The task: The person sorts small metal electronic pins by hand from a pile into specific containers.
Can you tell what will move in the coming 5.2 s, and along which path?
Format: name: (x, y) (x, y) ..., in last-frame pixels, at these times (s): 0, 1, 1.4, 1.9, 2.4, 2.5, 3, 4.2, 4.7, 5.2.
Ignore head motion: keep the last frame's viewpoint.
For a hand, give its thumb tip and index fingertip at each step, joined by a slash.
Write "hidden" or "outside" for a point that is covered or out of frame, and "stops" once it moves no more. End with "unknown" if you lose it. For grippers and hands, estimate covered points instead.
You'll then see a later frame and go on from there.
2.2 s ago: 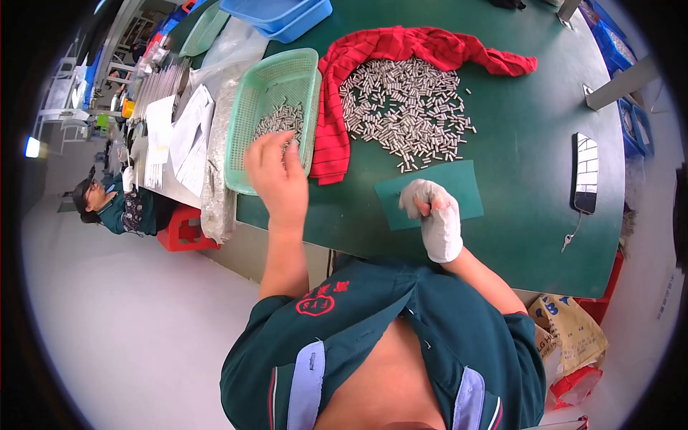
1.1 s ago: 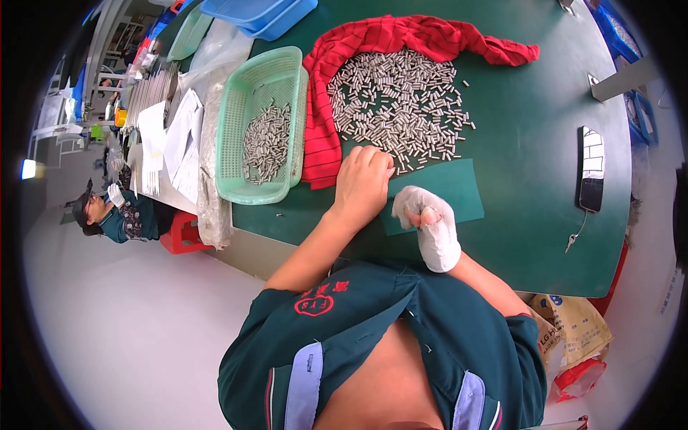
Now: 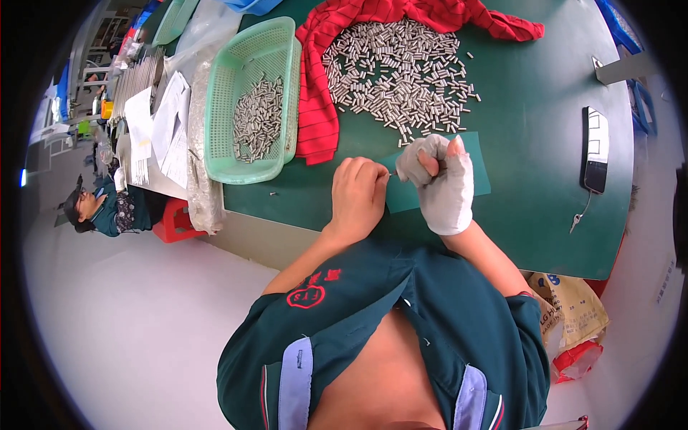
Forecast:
small silver metal pin: (389, 175) hidden hidden (382, 172) (368, 169) (366, 169) hidden hidden hidden hidden
small silver metal pin: hidden hidden hidden hidden hidden hidden hidden (381, 159) (384, 172) (386, 177)
left hand: (382, 176)/(380, 174) (381, 179)/(379, 178) (383, 179)/(382, 178) (377, 172)/(373, 171) (364, 170)/(360, 167) (362, 170)/(357, 167) (325, 134)/(324, 126) (376, 158)/(378, 155) (377, 179)/(384, 167) (379, 181)/(377, 175)
right hand: (457, 134)/(434, 173) (452, 132)/(430, 172) (437, 146)/(420, 178) (450, 176)/(429, 195) (440, 198)/(424, 203) (439, 199)/(423, 203) (433, 201)/(416, 204) (428, 203)/(411, 207) (468, 144)/(441, 178) (463, 139)/(439, 176)

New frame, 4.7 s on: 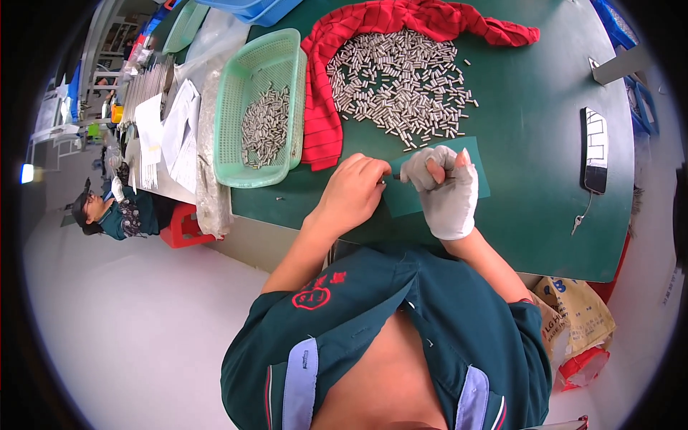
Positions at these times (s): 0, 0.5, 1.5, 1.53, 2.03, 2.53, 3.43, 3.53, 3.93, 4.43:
left hand: (380, 184)/(386, 172) (382, 186)/(380, 180) (381, 188)/(379, 184) (380, 188)/(379, 184) (381, 187)/(381, 182) (371, 180)/(368, 178) (265, 137)/(261, 130) (299, 131)/(295, 121) (387, 138)/(383, 133) (379, 143)/(375, 141)
right hand: (465, 146)/(440, 181) (460, 141)/(438, 179) (445, 140)/(429, 180) (443, 141)/(427, 181) (433, 149)/(421, 180) (440, 190)/(425, 206) (424, 203)/(411, 208) stops

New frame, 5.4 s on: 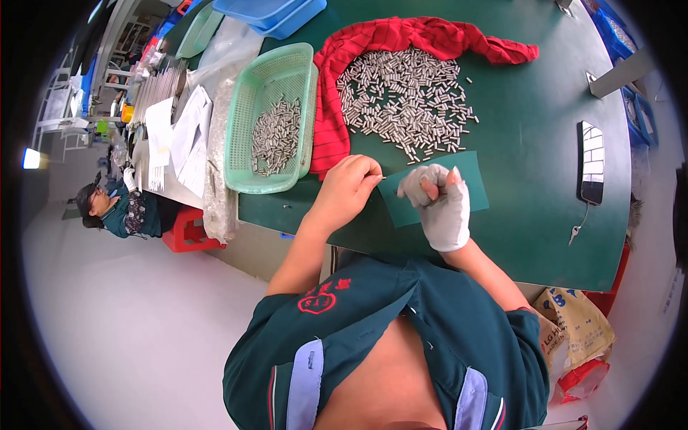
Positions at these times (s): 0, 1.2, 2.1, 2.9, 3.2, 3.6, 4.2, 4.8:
small silver metal pin: (384, 177) (396, 193) (396, 193) (398, 193) (396, 191) (375, 182) (311, 153) hidden
left hand: (377, 177)/(374, 175) (388, 196)/(387, 191) (388, 197)/(387, 191) (390, 198)/(390, 194) (387, 191)/(386, 188) (371, 183)/(368, 180) (303, 157)/(300, 154) (397, 153)/(397, 147)
right hand: (456, 165)/(436, 198) (457, 150)/(439, 186) (450, 151)/(436, 182) (438, 155)/(428, 187) (442, 154)/(431, 187) (436, 186)/(421, 205) (427, 202)/(413, 213) (407, 205)/(403, 214)

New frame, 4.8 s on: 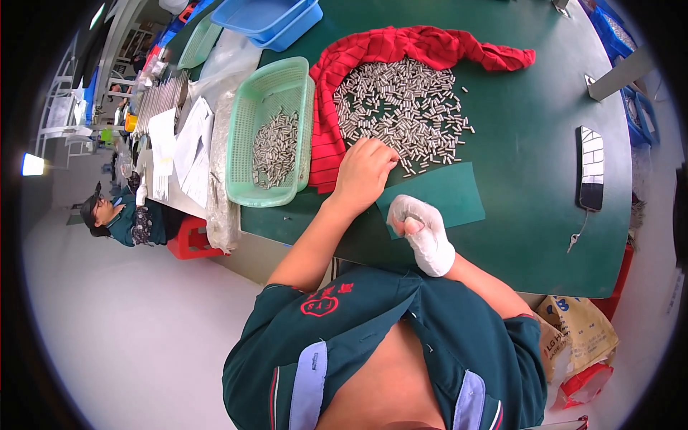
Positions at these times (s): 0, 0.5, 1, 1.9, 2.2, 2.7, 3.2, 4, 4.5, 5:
small silver metal pin: hidden (388, 173) (386, 189) (392, 203) (392, 203) (392, 204) (393, 204) (370, 202) hidden hidden
left hand: (394, 165)/(394, 160) (384, 174)/(383, 173) (383, 192)/(382, 190) (386, 207)/(384, 203) (385, 205)/(382, 203) (384, 208)/(382, 205) (385, 203)/(383, 201) (367, 202)/(361, 199) (360, 164)/(356, 157) (382, 159)/(380, 153)
right hand: (401, 220)/(399, 227) (400, 221)/(399, 228) (436, 199)/(422, 219) (447, 160)/(428, 197) (445, 161)/(426, 197) (434, 170)/(420, 202) (439, 167)/(427, 202) (433, 212)/(421, 223) (432, 218)/(417, 226) (433, 215)/(418, 228)

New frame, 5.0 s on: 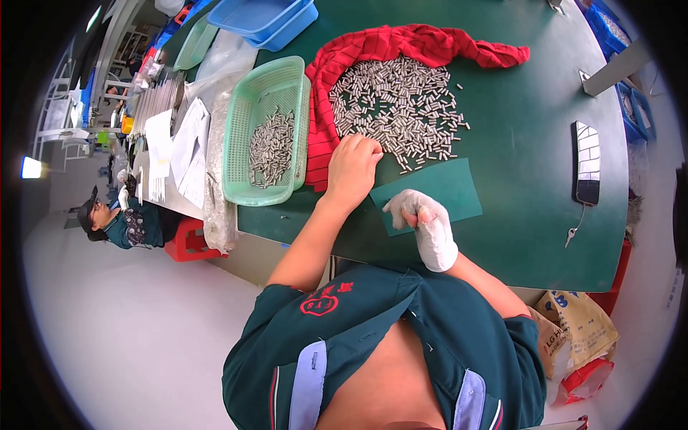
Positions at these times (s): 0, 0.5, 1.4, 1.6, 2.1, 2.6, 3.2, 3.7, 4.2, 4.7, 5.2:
small silver metal pin: hidden (378, 179) (389, 204) (390, 203) (390, 204) hidden hidden hidden (373, 195) (372, 205) (375, 210)
left hand: (378, 157)/(376, 151) (374, 178)/(373, 175) (385, 208)/(383, 199) (383, 206)/(382, 201) (383, 206)/(382, 202) (384, 208)/(382, 203) (384, 209)/(383, 203) (386, 209)/(385, 205) (369, 196)/(366, 196) (368, 205)/(362, 202) (373, 210)/(366, 207)
right hand: (430, 210)/(415, 224) (430, 211)/(415, 224) (440, 177)/(419, 199) (441, 173)/(422, 199) (444, 166)/(422, 196) (441, 165)/(419, 197) (432, 168)/(415, 199) (431, 173)/(415, 203) (427, 172)/(415, 193) (375, 211)/(377, 208) (379, 212)/(376, 210)

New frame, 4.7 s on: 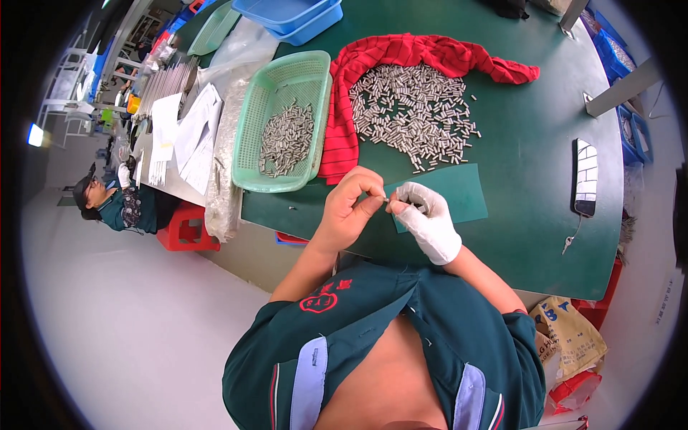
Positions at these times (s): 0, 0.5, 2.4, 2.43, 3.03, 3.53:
thin dark metal hand tool: (410, 204) (410, 207) (420, 217) (421, 217) (423, 218) (413, 199)
left hand: (383, 200)/(378, 196) (388, 204)/(382, 201) (393, 159)/(394, 153) (393, 159)/(393, 154) (388, 182)/(388, 180) (394, 200)/(394, 194)
right hand: (390, 205)/(391, 204) (393, 207)/(390, 206) (404, 221)/(404, 222) (404, 221)/(403, 222) (405, 221)/(405, 222) (441, 177)/(430, 191)

